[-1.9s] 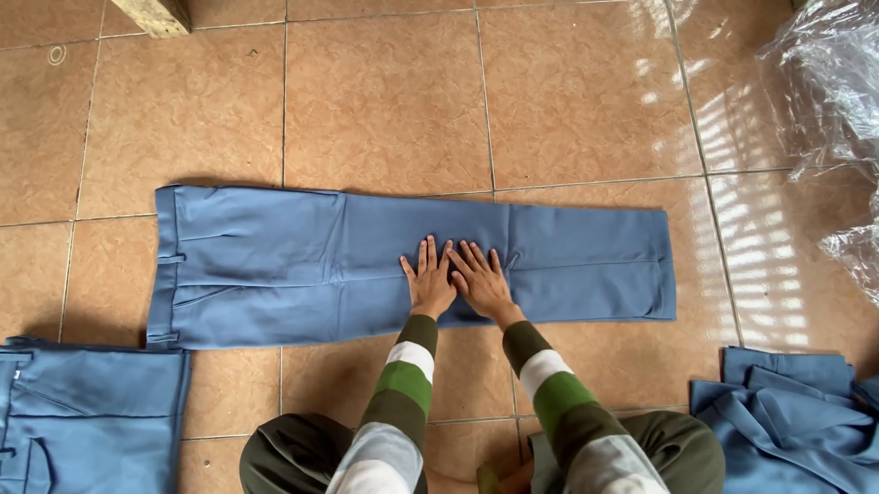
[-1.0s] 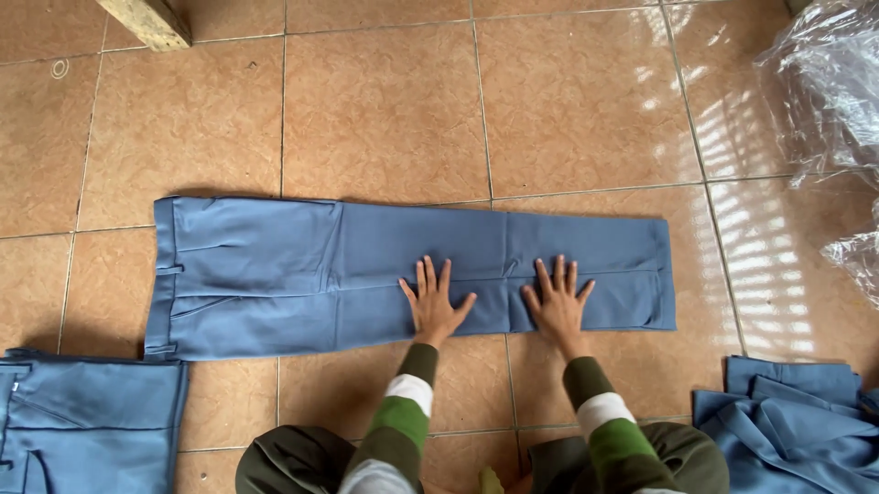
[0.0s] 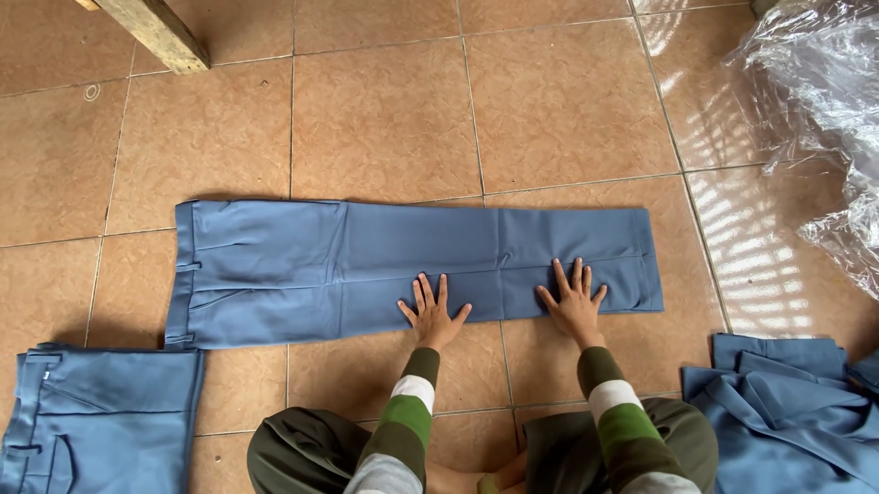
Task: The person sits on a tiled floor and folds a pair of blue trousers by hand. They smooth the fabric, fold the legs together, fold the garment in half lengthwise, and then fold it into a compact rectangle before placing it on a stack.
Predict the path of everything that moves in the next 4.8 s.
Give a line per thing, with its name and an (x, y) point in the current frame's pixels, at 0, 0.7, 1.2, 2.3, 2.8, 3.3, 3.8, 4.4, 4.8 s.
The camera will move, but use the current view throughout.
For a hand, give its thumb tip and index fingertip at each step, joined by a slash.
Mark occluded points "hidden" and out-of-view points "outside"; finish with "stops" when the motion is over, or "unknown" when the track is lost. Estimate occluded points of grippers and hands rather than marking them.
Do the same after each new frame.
blue trousers: (409, 269) (409, 271) (396, 273) (376, 275) (361, 274) (354, 273) (381, 275) (421, 277) (420, 277)
left hand: (468, 306)/(442, 275) (468, 309)/(442, 279) (560, 263)/(542, 263) (496, 266)/(488, 256) (445, 271)/(438, 262) (426, 272)/(419, 263) (459, 276)/(450, 267) (500, 275)/(491, 267) (489, 273)/(482, 259)
right hand: (538, 288)/(556, 262) (633, 272)/(643, 259) (550, 289)/(562, 258) (544, 282)/(553, 253) (533, 278)/(532, 258) (517, 283)/(527, 273) (550, 285)/(561, 274) (597, 285)/(616, 262) (505, 279)/(504, 258)

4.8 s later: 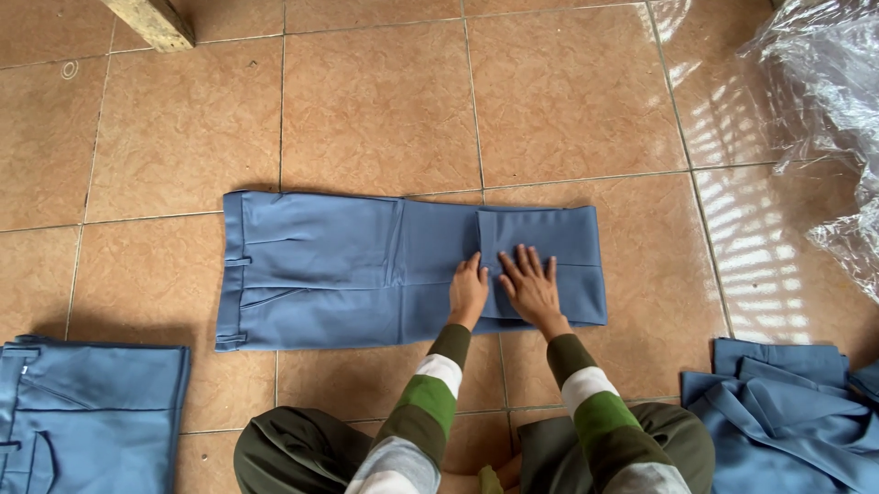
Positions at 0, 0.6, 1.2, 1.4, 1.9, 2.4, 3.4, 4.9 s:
blue trousers: (412, 272) (402, 270) (392, 268) (392, 266) (392, 270) (392, 270) (392, 270) (435, 270)
left hand: (484, 268)/(477, 254) (441, 266)/(435, 252) (416, 269)/(411, 257) (409, 269)/(403, 256) (449, 284)/(435, 256) (448, 288)/(430, 258) (445, 290)/(428, 258) (477, 318)/(456, 280)
right hand: (500, 275)/(500, 254) (547, 264)/(556, 243) (525, 267)/(536, 244) (514, 267)/(528, 244) (501, 282)/(512, 253) (463, 266)/(467, 240) (484, 277)/(493, 247) (599, 270)/(605, 268)

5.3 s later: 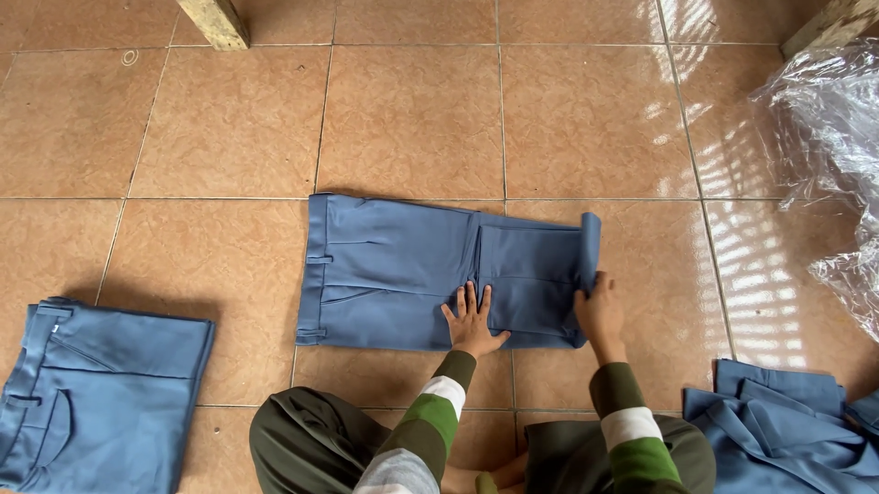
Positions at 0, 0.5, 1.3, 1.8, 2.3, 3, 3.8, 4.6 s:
blue trousers: (450, 277) (450, 279) (455, 284) (446, 285) (432, 283) (419, 283) (466, 282) (468, 278)
left hand: (506, 336)/(488, 288) (510, 338)/(494, 291) (513, 334)/(510, 298) (503, 286)/(493, 288) (434, 277)/(425, 270) (370, 288)/(360, 282) (391, 281)/(384, 274) (456, 297)/(432, 265)
right hand: (579, 294)/(595, 279) (556, 300)/(567, 283) (536, 309)/(543, 287) (494, 315)/(504, 288) (511, 304)/(526, 279) (480, 291)/(493, 265) (536, 281)/(550, 274) (514, 295)/(528, 269)

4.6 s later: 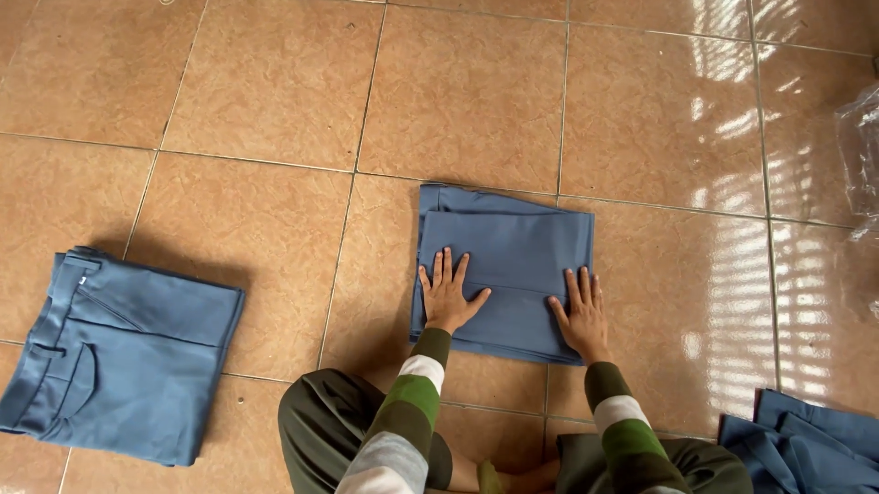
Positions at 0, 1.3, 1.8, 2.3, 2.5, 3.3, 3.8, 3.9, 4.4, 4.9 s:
blue trousers: (504, 277) (504, 277) (502, 269) (512, 300) (527, 330) (514, 260) (509, 236) (512, 237) (515, 275) (520, 301)
left hand: (488, 292)/(465, 255) (486, 298)/(470, 261) (441, 304)/(409, 294) (437, 298)/(425, 297) (435, 290)/(430, 296) (448, 213)/(442, 220) (433, 263)/(404, 244) (433, 264)/(408, 247) (441, 308)/(418, 298) (460, 308)/(444, 283)
right hand: (549, 297)/(567, 271) (536, 310)/(549, 281) (562, 322)/(579, 331) (616, 322)/(610, 318) (643, 320)/(640, 328) (611, 243)/(606, 243) (555, 298)/(563, 303) (555, 298)/(557, 305) (579, 340)/(584, 347) (560, 330)/(585, 305)

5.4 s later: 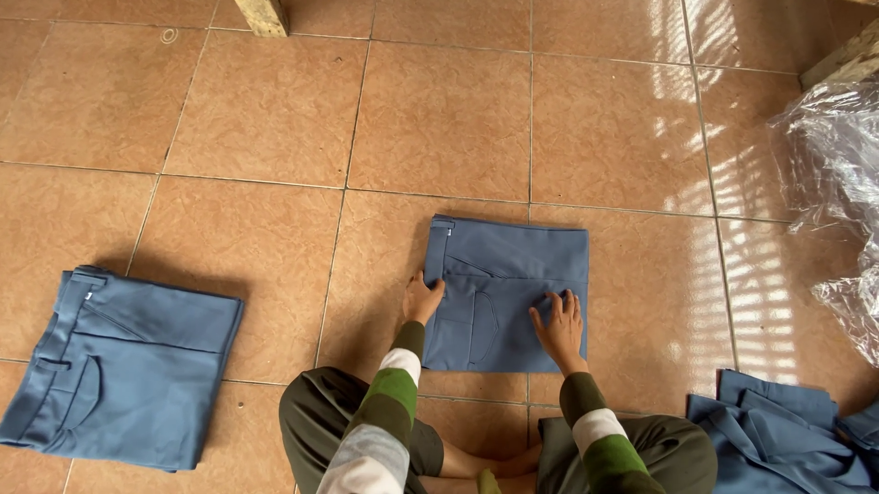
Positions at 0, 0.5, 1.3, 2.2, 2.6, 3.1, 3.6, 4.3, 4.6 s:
blue trousers: (505, 295) (503, 288) (503, 288) (503, 288) (503, 288) (502, 312) (474, 298) (285, 307) (204, 331)
left hand: (440, 280)/(422, 271) (440, 261)/(415, 245) (483, 274)/(477, 246) (495, 291)/(481, 257) (444, 290)/(417, 268) (452, 300)/(433, 288) (402, 266)/(387, 256) (204, 287)/(189, 277) (113, 322)/(96, 314)
right hand: (531, 309)/(549, 295) (466, 316)/(469, 287) (505, 281)/(515, 258) (498, 299)/(504, 272) (543, 301)/(562, 282) (556, 309)/(578, 321) (523, 292)/(541, 291) (319, 309)/(349, 275) (248, 334)/(278, 299)

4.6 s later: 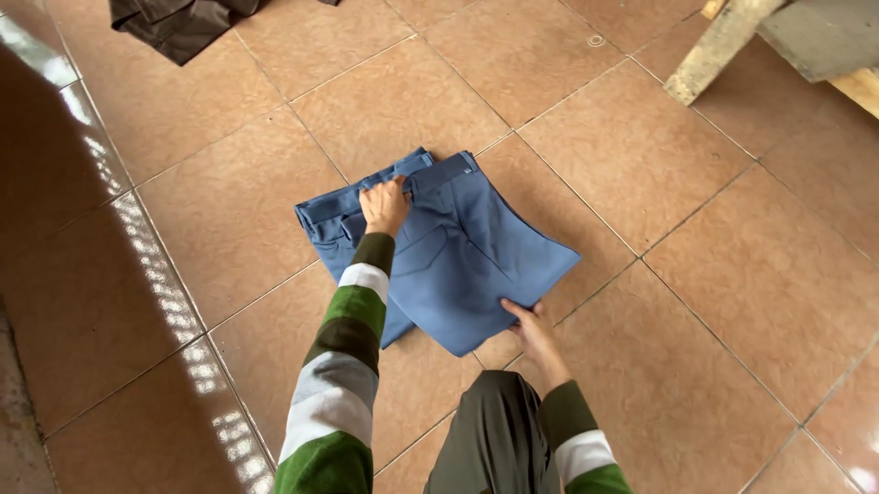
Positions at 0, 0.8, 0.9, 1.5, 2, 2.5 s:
blue trousers: (453, 257) (403, 242) (404, 242) (406, 247) (399, 241) (403, 240)
left hand: (407, 195)/(403, 181) (395, 225)/(369, 208) (395, 226)/(369, 207) (362, 281)/(345, 279) (378, 298)/(358, 306) (381, 322)/(379, 332)
right hand: (497, 295)/(522, 285) (434, 285)/(459, 281) (437, 280)/(461, 281) (490, 269)/(505, 269) (483, 273)/(496, 244) (481, 286)/(492, 261)

